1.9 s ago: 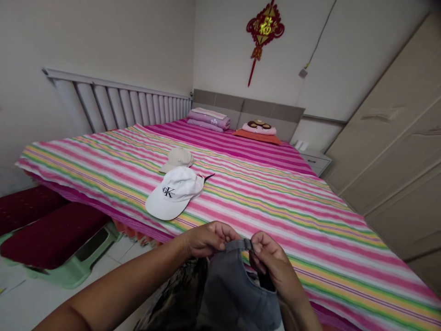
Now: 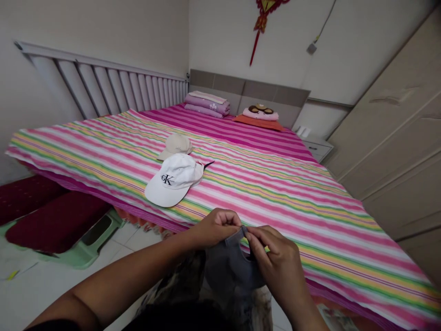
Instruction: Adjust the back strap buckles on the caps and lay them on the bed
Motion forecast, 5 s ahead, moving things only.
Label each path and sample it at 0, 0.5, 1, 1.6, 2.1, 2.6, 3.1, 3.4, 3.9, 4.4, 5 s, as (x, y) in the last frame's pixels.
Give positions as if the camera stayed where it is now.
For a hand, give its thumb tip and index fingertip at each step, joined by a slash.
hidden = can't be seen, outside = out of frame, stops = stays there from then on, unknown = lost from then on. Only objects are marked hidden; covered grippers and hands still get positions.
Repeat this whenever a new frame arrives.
gray baseball cap with Always lettering: (229, 264) (232, 267) (232, 270) (233, 274) (233, 271) (210, 264) (156, 225) (155, 191) (171, 177) stops
beige baseball cap: (176, 144) (176, 144) (176, 144) (176, 144) (176, 144) (176, 144) (176, 144) (176, 144) (176, 144) (176, 144) (198, 122)
left hand: (244, 228)/(238, 233) (246, 234)/(244, 238) (250, 237)/(244, 240) (242, 230)/(238, 232) (241, 229)/(242, 230) (196, 206)/(197, 211) (131, 186)/(151, 167) (149, 153)/(157, 142) (175, 150)/(175, 148) (161, 152)/(163, 155) (182, 139)/(183, 135)
right hand: (250, 237)/(242, 233) (257, 228)/(254, 228) (257, 238)/(252, 232) (270, 223)/(266, 226) (249, 230)/(248, 237) (235, 224)/(234, 233) (203, 191)/(207, 203) (189, 170)/(196, 169) (192, 166)/(199, 158) (193, 187)/(198, 175) (228, 202)/(225, 203)

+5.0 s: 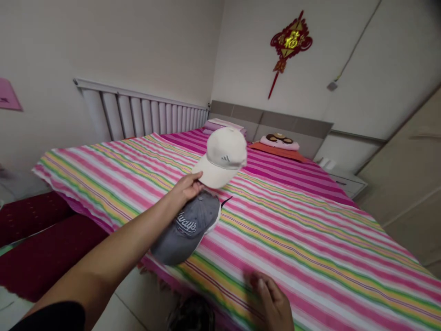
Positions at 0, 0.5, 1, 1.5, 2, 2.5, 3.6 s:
beige baseball cap: (222, 157) outside outside hidden hidden hidden outside
left hand: (202, 175)/(203, 169) outside outside outside outside outside (164, 298)/(174, 294)
right hand: (259, 278)/(252, 273) outside unknown

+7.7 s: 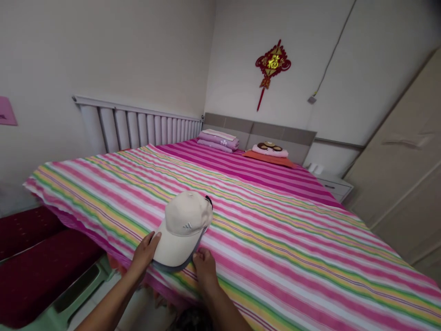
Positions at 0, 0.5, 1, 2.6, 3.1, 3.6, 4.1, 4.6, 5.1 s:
beige baseball cap: (182, 226) (182, 227) (185, 236) (180, 209) (239, 273) outside outside outside outside
left hand: (161, 231)/(160, 230) (161, 258)/(157, 249) (219, 261)/(211, 298) (170, 236)/(168, 231) outside/(222, 316) outside (216, 321)/outside outside outside
right hand: (192, 253)/(195, 249) (199, 290)/(203, 304) outside unknown

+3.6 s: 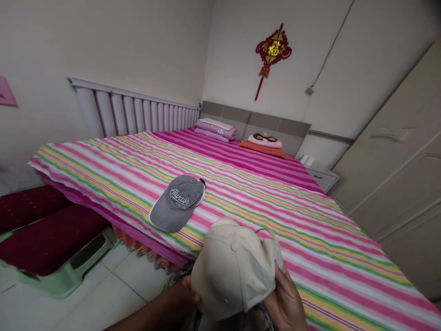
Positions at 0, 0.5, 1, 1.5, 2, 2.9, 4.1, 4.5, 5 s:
beige baseball cap: (234, 267) (236, 294) (237, 313) outside outside outside (237, 259) (244, 266) (271, 293)
left hand: (202, 297)/(208, 287) (201, 253)/(212, 267) (227, 258)/(229, 257) (233, 273)/(238, 269) (240, 285)/(240, 282) (243, 285)/(244, 284) unknown
right hand: (274, 258)/(266, 243) (271, 274)/(263, 252) (289, 325)/(281, 308) (303, 314)/(290, 296) (269, 296)/(268, 313) (260, 301)/(260, 320) (262, 220)/(265, 225) (263, 226)/(269, 236) (286, 248)/(290, 257)

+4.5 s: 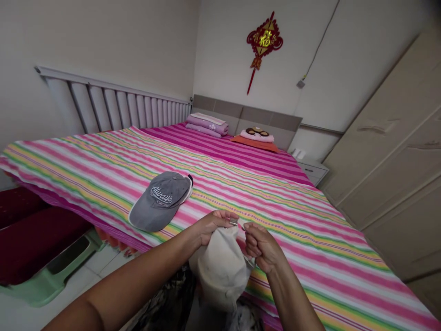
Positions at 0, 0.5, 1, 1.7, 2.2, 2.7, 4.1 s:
beige baseball cap: (222, 265) (244, 292) (234, 305) (214, 316) (205, 317) (201, 325) (195, 322)
left hand: (233, 227)/(237, 217) (254, 246)/(252, 236) (248, 256)/(249, 250) (236, 264)/(238, 258) (227, 262)/(228, 255) (225, 277)/(231, 258) (226, 275)/(233, 263)
right hand: (244, 222)/(250, 232) (264, 244)/(269, 253) (259, 257)/(264, 267) (242, 267)/(247, 278) (233, 264)/(238, 274) (234, 264)/(240, 274) (230, 265)/(236, 278)

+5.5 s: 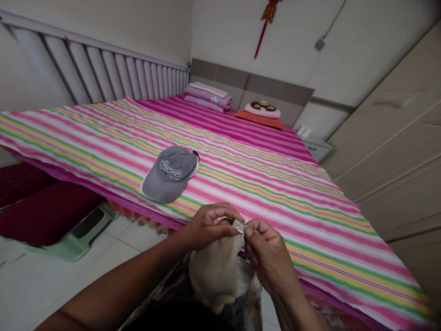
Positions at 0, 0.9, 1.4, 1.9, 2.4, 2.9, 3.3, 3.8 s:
beige baseball cap: (217, 270) (217, 267) (214, 268) (204, 272) (215, 277) (217, 277) (219, 276) (223, 278)
left hand: (239, 233)/(245, 222) (237, 228)/(243, 220) (234, 228)/(241, 216) (226, 229)/(233, 218) (229, 237)/(231, 229) (232, 236)/(233, 231) (231, 234)/(232, 231) (234, 237)/(235, 231)
right hand: (245, 226)/(246, 234) (247, 232)/(245, 231) (238, 227)/(242, 237) (229, 228)/(229, 234) (231, 234)/(236, 241) (232, 236)/(238, 245) (234, 237)/(240, 249) (237, 238)/(241, 248)

